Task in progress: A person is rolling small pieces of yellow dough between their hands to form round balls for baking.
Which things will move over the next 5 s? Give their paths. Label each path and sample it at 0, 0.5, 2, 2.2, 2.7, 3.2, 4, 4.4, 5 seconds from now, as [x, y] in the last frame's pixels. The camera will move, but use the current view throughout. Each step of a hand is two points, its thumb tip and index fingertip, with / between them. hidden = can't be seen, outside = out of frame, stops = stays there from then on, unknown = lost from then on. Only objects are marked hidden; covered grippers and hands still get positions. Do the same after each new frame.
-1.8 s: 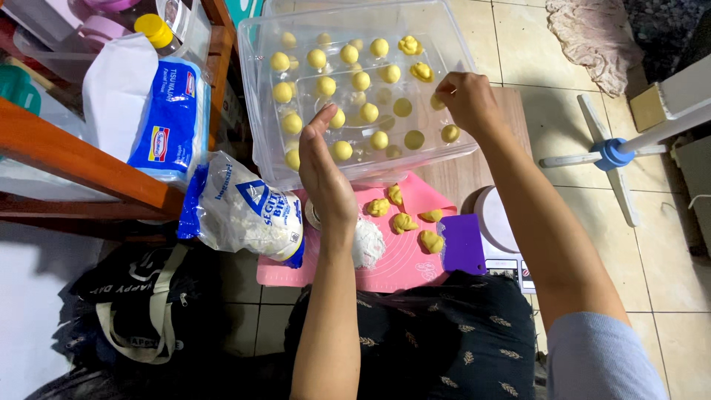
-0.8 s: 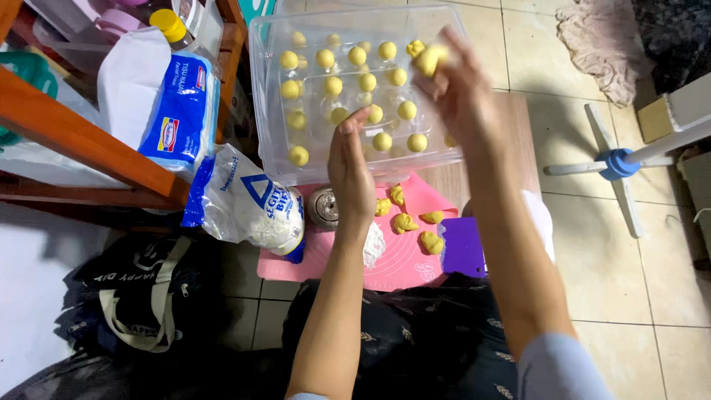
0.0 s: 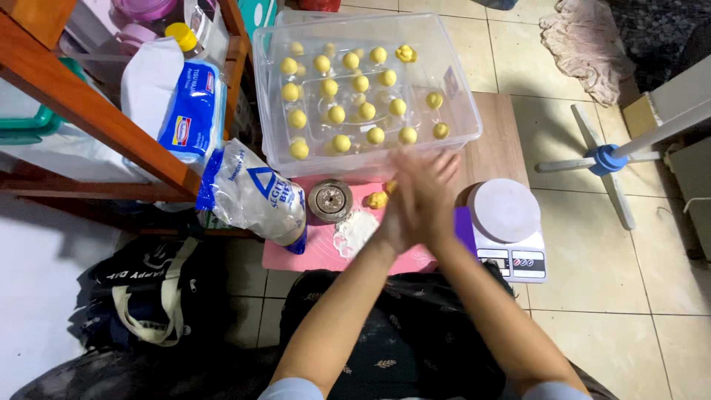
left hand: [398, 159]/[433, 150] [388, 160]/[428, 145] [388, 153]/[433, 142] [410, 160]/[453, 154] [378, 157]/[424, 148] [385, 153]/[430, 145] [365, 158]/[421, 145] [391, 157]/[446, 148] [369, 155]/[420, 135]
right hand: [396, 188]/[391, 172] [417, 211]/[415, 213] [379, 209]/[379, 199] [381, 203]/[382, 192] [394, 212]/[396, 204] [388, 203]/[390, 190] [388, 193]/[399, 174] [374, 211]/[387, 187] [384, 187]/[393, 166]

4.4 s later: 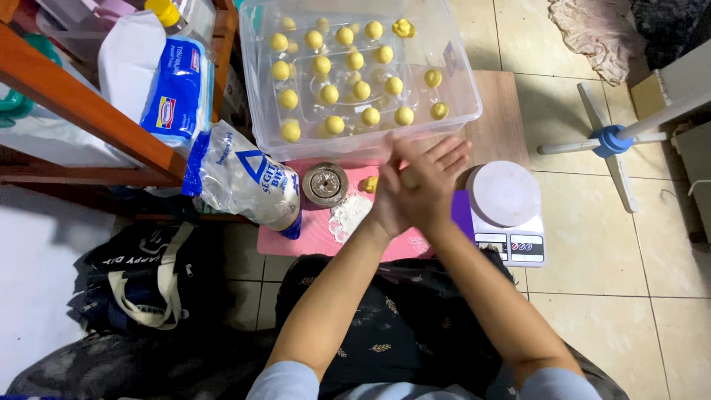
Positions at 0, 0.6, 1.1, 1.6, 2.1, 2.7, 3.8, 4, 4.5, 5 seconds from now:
yellow dough piece: [409, 178] [412, 173] [394, 193] [379, 171] [419, 165] hidden hidden [413, 180] stops
left hand: [388, 139]/[447, 129] [365, 137]/[420, 115] [364, 134]/[415, 110] [352, 124]/[397, 97] [333, 129]/[393, 95] [371, 136]/[422, 115] [376, 142]/[426, 120] [376, 139]/[427, 122] [368, 137]/[420, 119] [362, 139]/[414, 118]
right hand: [371, 195]/[384, 170] [381, 171]/[391, 148] [368, 196]/[373, 167] [440, 161]/[444, 136] [414, 179]/[426, 155] [397, 171]/[398, 152] [392, 166]/[436, 157] [395, 177]/[412, 157] [372, 206]/[381, 181] [380, 179]/[400, 142]

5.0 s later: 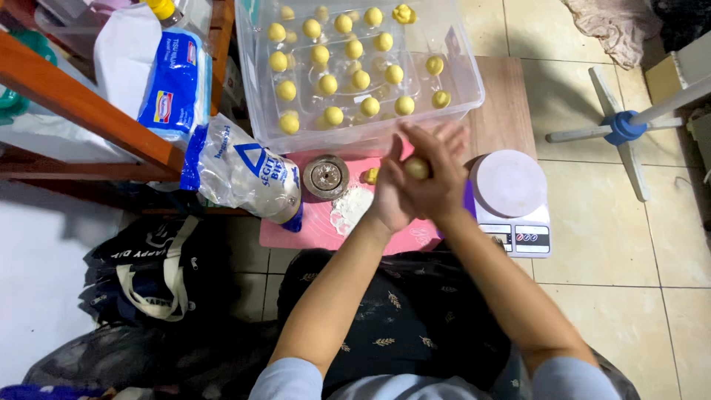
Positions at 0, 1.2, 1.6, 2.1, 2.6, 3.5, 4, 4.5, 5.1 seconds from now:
yellow dough piece: [417, 168] [403, 186] [414, 173] [395, 188] [416, 170] [384, 165] [392, 173] [422, 146] [431, 147]
left hand: [359, 129]/[412, 105] [370, 132]/[422, 112] [374, 131]/[426, 117] [364, 130]/[413, 113] [366, 140]/[417, 121] [359, 121]/[407, 102] [349, 118]/[411, 97] [411, 129]/[423, 137] [425, 132]/[434, 131]
right hand: [378, 169]/[397, 131] [378, 191]/[397, 158] [386, 176]/[404, 144] [369, 190]/[389, 154] [382, 169]/[395, 145] [417, 147]/[434, 110] [386, 191]/[397, 152] [423, 155]/[426, 130] [423, 154]/[431, 141]

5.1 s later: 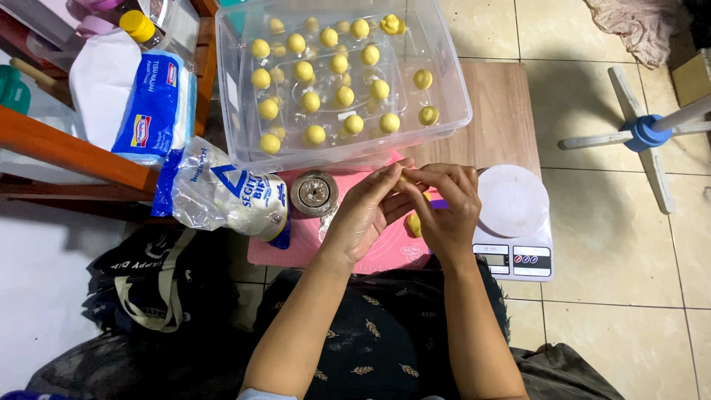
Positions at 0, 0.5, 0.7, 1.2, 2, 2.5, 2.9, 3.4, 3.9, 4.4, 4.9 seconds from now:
yellow dough piece: [407, 176] [402, 174] [406, 173] [399, 186] [410, 168] [418, 165] [427, 165] [385, 203] [360, 224] [369, 183] [416, 40]
left hand: [398, 162]/[412, 157] [393, 159]/[408, 149] [398, 163]/[406, 145] [394, 160]/[413, 167] [368, 154]/[410, 136] [389, 157]/[412, 142] [397, 184]/[405, 133] [252, 138]/[266, 105] [238, 136]/[270, 104] [228, 121]/[264, 89] [244, 117]/[279, 91]
right hand: [399, 183]/[405, 170] [434, 190]/[444, 141] [398, 182]/[414, 150] [416, 176]/[406, 162] [428, 170]/[422, 160] [434, 168]/[423, 170] [440, 170]/[441, 153] [358, 230]/[356, 221] [354, 222]/[352, 218] [382, 181]/[381, 164] [424, 37]/[419, 28]

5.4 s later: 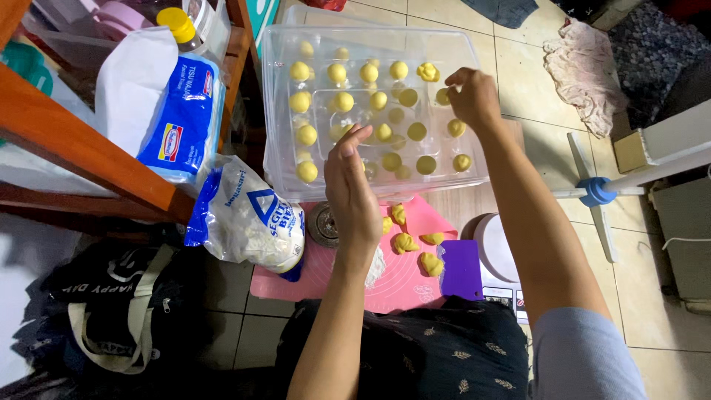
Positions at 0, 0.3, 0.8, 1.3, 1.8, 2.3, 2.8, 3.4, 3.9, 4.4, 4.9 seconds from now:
yellow dough piece: [428, 72] [426, 69] [435, 43] hidden hidden hidden hidden hidden hidden hidden [440, 244]
left hand: [345, 150]/[370, 129] [350, 148]/[373, 129] [362, 147]/[385, 129] [373, 171]/[421, 158] [381, 192]/[431, 194] [374, 187]/[428, 173] [427, 204]/[470, 204] [467, 225]/[510, 234] [404, 198]/[464, 186] [417, 201]/[470, 187] [384, 191]/[441, 175]
right hand: [457, 86]/[446, 82] [435, 67]/[423, 57] [451, 50]/[451, 26] [426, 243]/[412, 222] [412, 226]/[420, 213] [381, 257]/[381, 245] [413, 240]/[416, 228] [423, 265]/[430, 257] [425, 244]/[430, 234] [402, 262]/[407, 247] [411, 237]/[437, 208]

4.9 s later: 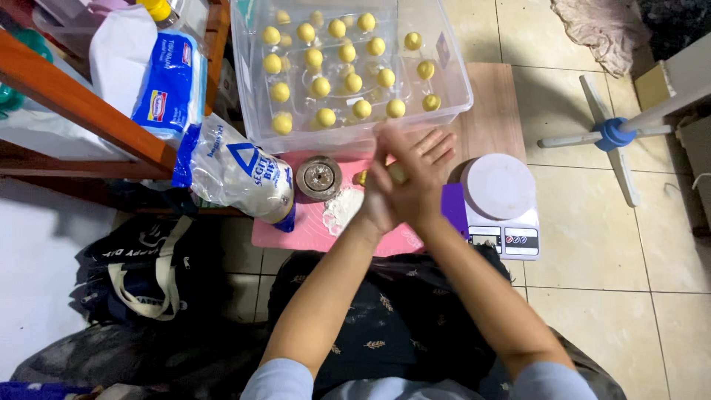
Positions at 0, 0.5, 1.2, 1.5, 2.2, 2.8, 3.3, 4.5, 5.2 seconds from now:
yellow dough piece: [397, 172] [390, 186] [405, 175] [402, 179] [409, 176] [405, 169] [388, 185] [382, 193] [388, 185]
left hand: [345, 132]/[399, 111] [353, 127]/[407, 115] [350, 136]/[404, 106] [365, 136]/[420, 123] [384, 140]/[433, 126] [353, 132]/[402, 112] [361, 126]/[405, 114] [357, 134]/[407, 120] [358, 132]/[403, 112]
right hand: [369, 169]/[385, 136] [369, 190]/[391, 156] [365, 172]/[382, 151] [366, 194]/[387, 159] [369, 196]/[382, 170] [370, 168]/[387, 138] [369, 190]/[382, 166] [363, 193]/[378, 162] [368, 192]/[381, 171]

